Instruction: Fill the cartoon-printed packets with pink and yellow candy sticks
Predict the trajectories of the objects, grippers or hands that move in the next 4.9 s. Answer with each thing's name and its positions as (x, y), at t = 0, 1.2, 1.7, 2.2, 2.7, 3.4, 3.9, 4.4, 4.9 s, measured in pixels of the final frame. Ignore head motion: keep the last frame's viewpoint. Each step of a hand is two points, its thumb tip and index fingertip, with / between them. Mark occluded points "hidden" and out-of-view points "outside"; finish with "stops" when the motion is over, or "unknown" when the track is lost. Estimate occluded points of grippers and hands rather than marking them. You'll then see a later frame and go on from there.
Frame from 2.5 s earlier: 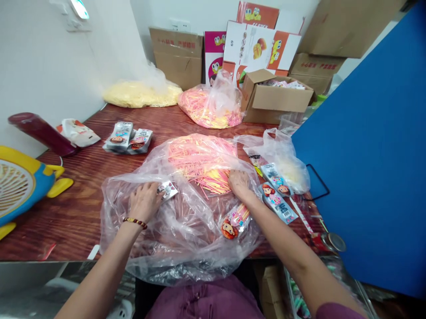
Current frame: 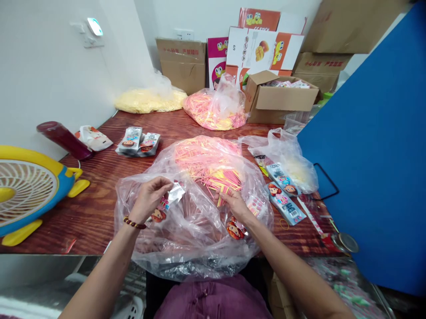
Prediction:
cartoon-printed packet: (166, 202) (203, 216) (206, 217) (207, 205) (205, 195) (243, 220) (243, 218) (240, 220) (240, 220)
bunch of pink and yellow candy sticks: (223, 194) (243, 173) (233, 181) (220, 183) (204, 191) (243, 216) stops
left hand: (174, 185)/(173, 187) (211, 197)/(209, 207) (214, 194)/(216, 201) (214, 187)/(215, 192) (210, 182)/(214, 182) (232, 218)/(235, 219) (237, 237)/(238, 234) (178, 192)/(179, 189) (172, 190)/(171, 188)
right hand: (220, 193)/(217, 193) (236, 173)/(234, 173) (230, 180)/(226, 179) (223, 182)/(217, 172) (226, 187)/(224, 189) (257, 208)/(260, 215) (234, 181)/(232, 182) (232, 178)/(233, 178) (235, 178)/(232, 178)

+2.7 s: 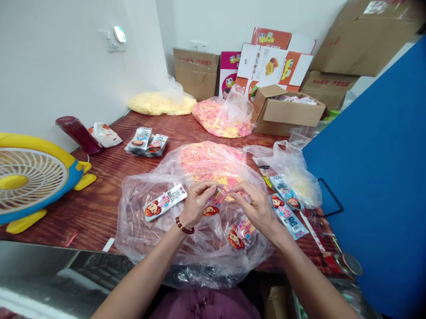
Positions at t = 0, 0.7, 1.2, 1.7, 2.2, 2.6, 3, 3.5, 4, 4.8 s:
cartoon-printed packet: (215, 200) (246, 229) (247, 227) (244, 230) stops
cartoon-printed packet: (166, 202) (166, 202) (166, 202) (166, 202) (166, 202) (166, 202) (170, 200) (174, 198) (174, 200) (176, 209)
bunch of pink and yellow candy sticks: (218, 197) (248, 225) stops
left hand: (216, 188)/(220, 188) (234, 227)/(237, 227) (238, 246)/(239, 244) (181, 194)/(182, 192) (176, 192)/(175, 190) (176, 190)/(175, 189) (176, 188)/(177, 189) (176, 191)/(178, 193) (182, 191)/(182, 193) (186, 195)/(188, 198)
right hand: (232, 195)/(230, 196) (259, 218)/(262, 226) (238, 189)/(235, 189) (235, 185)/(236, 185) (238, 186)/(235, 186) (228, 189)/(227, 194) (218, 202)/(220, 203) (219, 202)/(216, 204) (215, 197)/(211, 198) unknown

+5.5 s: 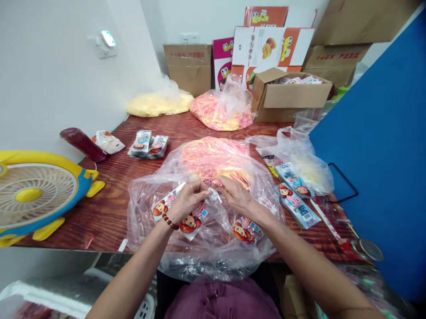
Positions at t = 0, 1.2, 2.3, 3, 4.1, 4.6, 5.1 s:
cartoon-printed packet: (198, 211) (200, 220) (212, 211) (216, 194) (253, 222) (249, 223) (249, 223)
cartoon-printed packet: (190, 225) (191, 230) (191, 230) (191, 230) (191, 230) (191, 230) (182, 222)
bunch of pink and yellow candy sticks: (219, 183) (220, 186) (226, 184) (218, 190) (255, 218) stops
left hand: (213, 192)/(207, 197) (213, 196)/(206, 206) (220, 189)/(222, 192) (217, 184)/(223, 181) (246, 236)/(251, 231) (185, 203)/(176, 211) (183, 205)/(181, 196)
right hand: (217, 188)/(217, 192) (217, 191)/(218, 196) (223, 180)/(218, 178) (232, 185)/(232, 190) (244, 193)/(242, 191) (228, 185)/(227, 184) (229, 184)/(226, 183)

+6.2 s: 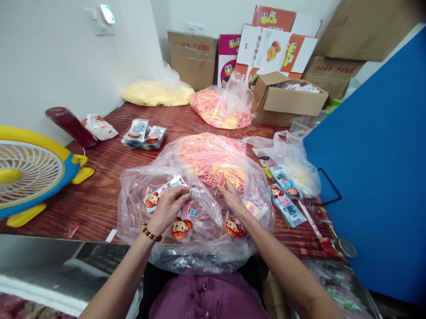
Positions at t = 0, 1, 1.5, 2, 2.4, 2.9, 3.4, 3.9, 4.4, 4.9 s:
cartoon-printed packet: (184, 218) (182, 214) (178, 213) (194, 210) (204, 213) (200, 216) (210, 216) (211, 217) (212, 212) (211, 210)
bunch of pink and yellow candy sticks: (220, 183) (220, 189) (220, 188) (226, 190) (226, 185) (230, 188) (237, 191) (240, 194) (243, 196) (235, 186)
left hand: (191, 195)/(191, 198) (186, 191)/(184, 193) (187, 192)/(185, 194) (200, 192)/(195, 196) (212, 196)/(207, 202) (206, 202)/(204, 205) (210, 199)/(207, 206) (210, 201)/(206, 208) (208, 198)/(203, 206) (212, 196)/(206, 204)
right hand: (219, 185)/(217, 185) (218, 187)/(217, 192) (217, 186)/(215, 191) (220, 185)/(218, 186) (219, 188)/(222, 193) (226, 190)/(221, 194) (230, 194)/(225, 196) (231, 197)/(227, 201) (233, 200)/(227, 202) (228, 190)/(227, 196)

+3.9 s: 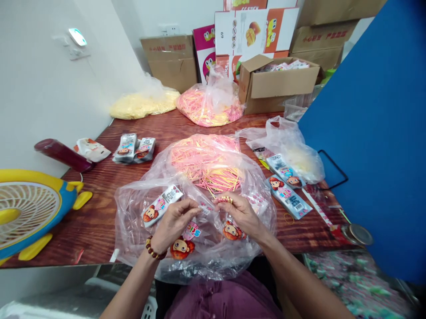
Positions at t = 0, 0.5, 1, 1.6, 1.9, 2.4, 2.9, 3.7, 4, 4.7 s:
cartoon-printed packet: (190, 234) (191, 227) (192, 224) (190, 224) (191, 223) (191, 221) (187, 205) (224, 223) (240, 221) (237, 221)
bunch of pink and yellow candy sticks: hidden hidden hidden hidden hidden hidden hidden (201, 234) (228, 225) (219, 221)
left hand: (200, 209)/(198, 216) (198, 206)/(195, 215) (202, 204)/(198, 213) (203, 201)/(202, 210) (203, 201)/(203, 209) (203, 196)/(204, 198) (194, 192)/(199, 192) (213, 199)/(217, 193) (239, 233)/(240, 231) (221, 227)/(227, 221)
right hand: (219, 203)/(215, 207) (221, 205)/(215, 209) (216, 195)/(215, 202) (214, 184)/(216, 190) (219, 171)/(212, 177) (208, 185)/(204, 176) (209, 189)/(205, 181) (241, 196)/(245, 201) (257, 202)/(258, 203) (218, 186)/(219, 183)

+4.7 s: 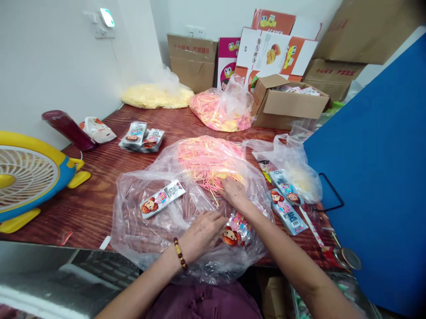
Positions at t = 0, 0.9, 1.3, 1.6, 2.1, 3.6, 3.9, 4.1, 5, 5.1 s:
cartoon-printed packet: (162, 198) (165, 195) (166, 197) (165, 197) (164, 199) (174, 215) (196, 224) (196, 226) (191, 225) (190, 226)
bunch of pink and yellow candy sticks: hidden hidden (220, 196) (218, 198) (217, 197) (220, 199) (226, 194) (227, 195) (231, 202) (230, 203)
left hand: (223, 230)/(229, 225) (170, 192)/(168, 185) (168, 187)/(167, 183) (165, 184)/(167, 180) (163, 182)/(166, 181) (185, 193)/(182, 194) (206, 201)/(202, 205) (208, 204)/(205, 206) (205, 203)/(200, 209) (205, 204)/(200, 210)
right hand: (221, 189)/(222, 186) (223, 185)/(223, 190) (216, 196)/(217, 194) (213, 201)/(215, 201) (219, 195)/(217, 197) (218, 196)/(215, 196) (222, 194)/(217, 195) (223, 197)/(218, 196) (228, 204)/(220, 206) (227, 205)/(220, 207)

